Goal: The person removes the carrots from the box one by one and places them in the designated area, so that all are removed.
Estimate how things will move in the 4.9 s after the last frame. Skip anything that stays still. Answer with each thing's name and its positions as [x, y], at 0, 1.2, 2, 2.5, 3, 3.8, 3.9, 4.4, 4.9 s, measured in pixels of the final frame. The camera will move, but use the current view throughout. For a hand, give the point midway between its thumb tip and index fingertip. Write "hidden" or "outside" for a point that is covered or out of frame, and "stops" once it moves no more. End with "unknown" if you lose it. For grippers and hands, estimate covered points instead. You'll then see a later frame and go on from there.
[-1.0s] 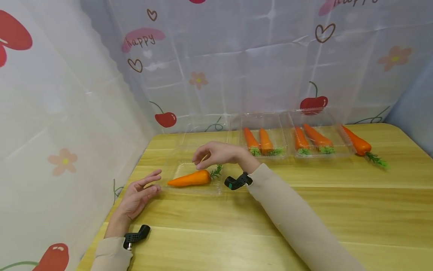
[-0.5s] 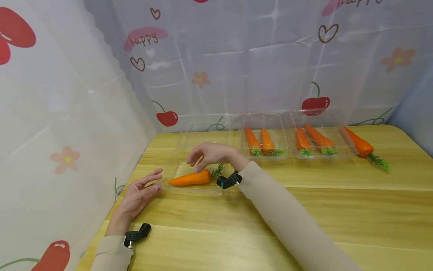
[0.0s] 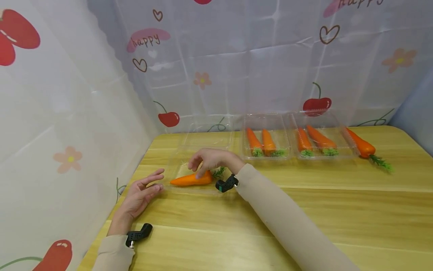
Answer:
orange toy carrot: [195, 179] [193, 173] [193, 154] [208, 146] [223, 140] [253, 130] [259, 128] [288, 124] [321, 113]
right hand: [195, 174] [196, 174] [196, 155] [211, 147] [226, 142] [257, 130] [262, 129] [288, 123] [320, 113]

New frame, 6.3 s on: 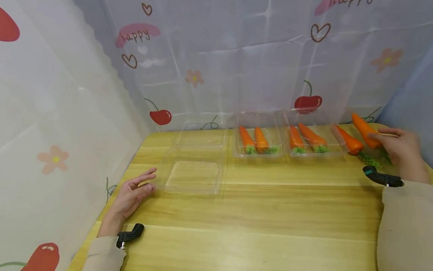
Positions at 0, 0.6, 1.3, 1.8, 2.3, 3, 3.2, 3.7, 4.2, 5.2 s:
orange toy carrot: [367, 132] [363, 139] [368, 141] stops
clear plastic clamshell box: [196, 162] [196, 162] [196, 162] [196, 162] [196, 162] [196, 162] [196, 162] [196, 162] [196, 161] [187, 163]
left hand: [155, 183] [155, 182] [155, 182] [155, 182] [155, 182] [155, 182] [155, 181] [155, 182] [155, 182] [146, 185]
right hand: [375, 128] [372, 138] [376, 129] [347, 114] [314, 115] [268, 128] [256, 136] [231, 158] [225, 168] [214, 172]

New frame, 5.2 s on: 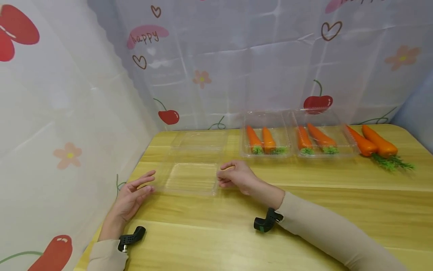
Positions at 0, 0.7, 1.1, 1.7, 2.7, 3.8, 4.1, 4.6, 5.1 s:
clear plastic clamshell box: [194, 163] [178, 163] [168, 162] [162, 161] stops
left hand: [154, 183] [140, 182] [130, 181] [124, 179] [121, 176] [159, 159] [179, 156] [211, 163] [228, 158]
right hand: [220, 171] [203, 169] [192, 168] [184, 167] [197, 168] [234, 176] [245, 174] [258, 170] [267, 162]

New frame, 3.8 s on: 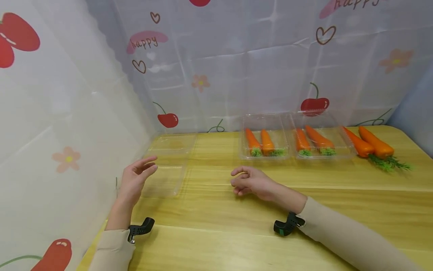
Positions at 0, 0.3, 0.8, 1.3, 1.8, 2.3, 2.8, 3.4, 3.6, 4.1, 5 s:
clear plastic clamshell box with two carrots: [264, 137] [264, 137] [264, 137] [264, 137] [264, 137] [265, 137] [263, 138] [258, 142] [257, 144] [256, 146] [252, 155]
left hand: [159, 162] [178, 159] [211, 165] [227, 160] [238, 150] [242, 147] [241, 150] [241, 157] [242, 159] [240, 161] [228, 158]
right hand: [233, 178] [244, 176] [257, 172] [266, 164] [268, 159] [266, 159] [264, 160] [258, 167] [256, 169] [255, 175] [265, 185]

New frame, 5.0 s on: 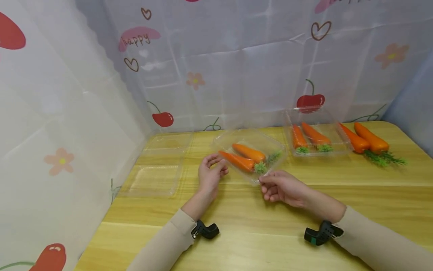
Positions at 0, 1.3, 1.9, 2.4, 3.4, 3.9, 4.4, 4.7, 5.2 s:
left hand: [224, 157] [216, 172] [216, 175] stops
right hand: [262, 183] [287, 183] [289, 177] [288, 179] [285, 186] [285, 183] stops

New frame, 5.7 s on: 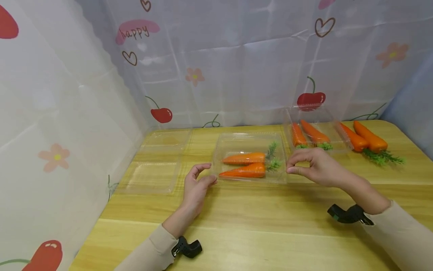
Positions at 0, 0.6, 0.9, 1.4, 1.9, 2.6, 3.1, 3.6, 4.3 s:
clear plastic clamshell box with two carrots: [249, 158] [248, 156] [249, 154] [250, 150] [250, 145] [249, 143] [246, 144] [246, 148] [245, 149]
right hand: [289, 172] [290, 156] [290, 138] [290, 117] [287, 107] [281, 111] [273, 122] [270, 131] [269, 136]

